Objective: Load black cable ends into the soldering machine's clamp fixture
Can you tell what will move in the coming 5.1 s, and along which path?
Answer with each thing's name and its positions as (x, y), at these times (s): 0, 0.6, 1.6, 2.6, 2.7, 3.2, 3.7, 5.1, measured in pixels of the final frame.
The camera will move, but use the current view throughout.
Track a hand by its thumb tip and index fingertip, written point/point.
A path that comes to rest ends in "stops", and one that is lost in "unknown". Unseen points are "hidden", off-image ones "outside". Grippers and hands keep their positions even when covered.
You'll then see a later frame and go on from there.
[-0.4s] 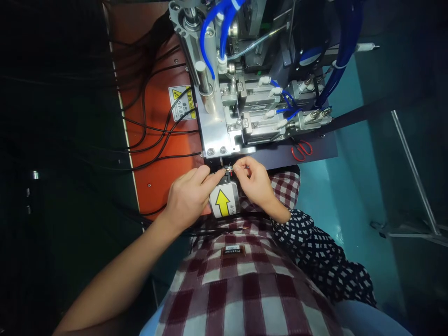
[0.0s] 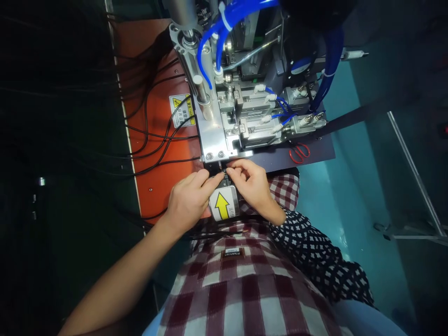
left hand: (213, 183)/(222, 173) (211, 182)/(221, 175) (208, 182)/(220, 176) (209, 185)/(221, 174) (214, 186)/(225, 175) (214, 185)/(225, 174) (199, 200)/(201, 180) (187, 202)/(197, 192)
right hand: (230, 168)/(229, 170) (233, 167)/(233, 173) (236, 171)/(236, 176) (231, 167)/(234, 175) (232, 167)/(234, 174) (231, 168)/(233, 174) (232, 168)/(233, 174) (262, 170)/(260, 175)

